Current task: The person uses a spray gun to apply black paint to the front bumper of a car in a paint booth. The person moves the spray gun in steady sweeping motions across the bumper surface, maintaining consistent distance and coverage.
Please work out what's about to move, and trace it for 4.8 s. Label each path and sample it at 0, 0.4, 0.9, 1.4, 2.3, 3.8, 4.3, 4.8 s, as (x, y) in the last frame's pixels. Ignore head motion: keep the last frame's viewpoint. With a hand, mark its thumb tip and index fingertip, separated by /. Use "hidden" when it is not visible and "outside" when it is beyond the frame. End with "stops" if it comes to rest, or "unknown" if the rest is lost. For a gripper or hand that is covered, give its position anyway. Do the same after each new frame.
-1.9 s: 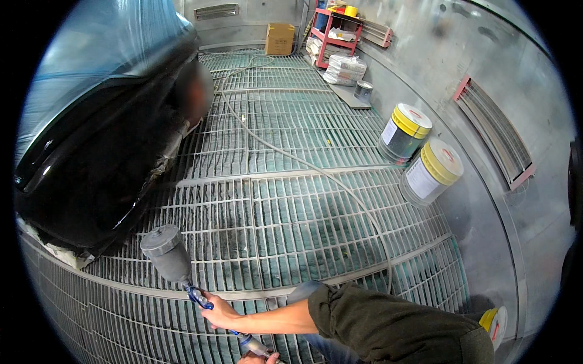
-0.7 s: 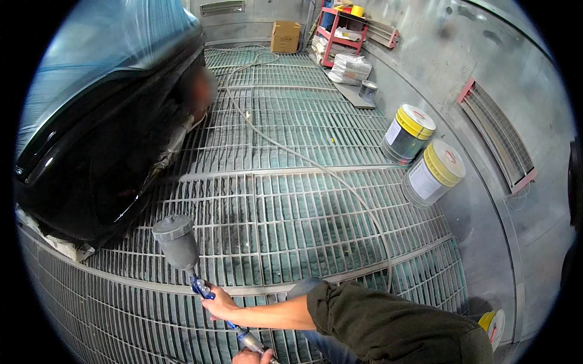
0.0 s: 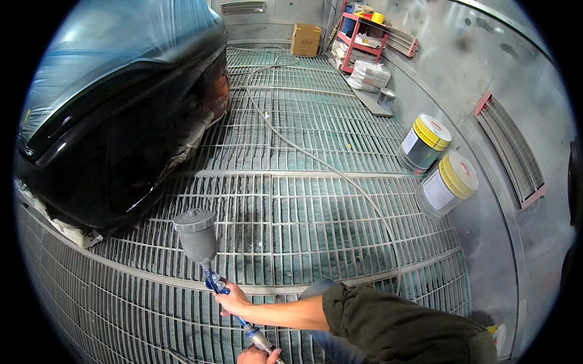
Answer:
left hand: (279, 350)/(269, 357) (279, 349)/(271, 353) (285, 350)/(272, 356) (286, 349)/(273, 358) (281, 350)/(265, 346) (256, 328)/(262, 322) (259, 327)/(265, 320) (261, 329)/(264, 325)
right hand: (216, 299)/(212, 286) (218, 298)/(215, 289) (220, 298)/(217, 287) (221, 299)/(218, 287) (228, 305)/(221, 293) stops

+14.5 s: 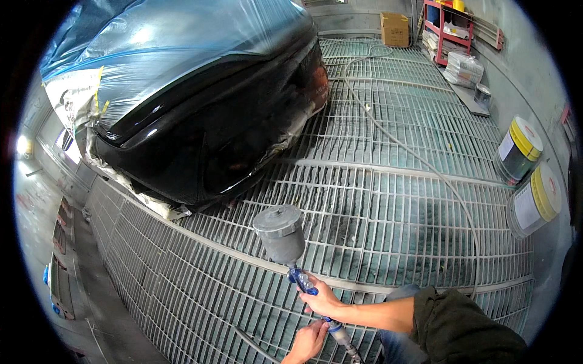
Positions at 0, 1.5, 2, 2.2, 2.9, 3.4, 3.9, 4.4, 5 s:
blue spray gun with grey paint cup: (293, 270) (305, 266) (305, 264) (306, 263) (305, 265) stops
left hand: (327, 324)/(323, 327) (336, 323)/(334, 321) (336, 324)/(336, 319) (337, 324)/(337, 319) (335, 326)/(334, 321) (334, 328)/(334, 324) stops
right hand: (301, 296)/(299, 273) (313, 295)/(307, 282) (315, 294)/(307, 281) (317, 293)/(308, 279) (315, 295)/(306, 279) stops

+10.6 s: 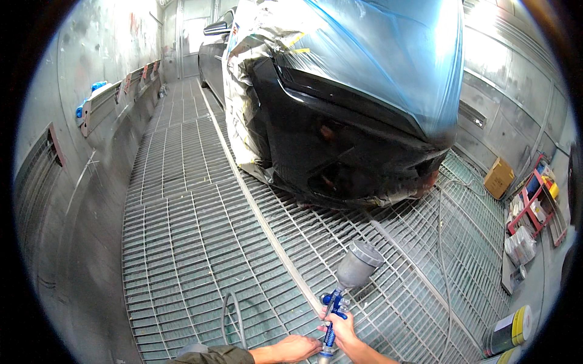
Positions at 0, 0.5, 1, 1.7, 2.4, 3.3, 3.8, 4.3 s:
left hand: (321, 350)/(316, 348) (319, 351)/(313, 349) (315, 351)/(310, 348) (319, 352)/(314, 348) (321, 350)/(320, 346) (315, 354)/(314, 349) (308, 348)/(307, 344) (310, 343)/(304, 341)

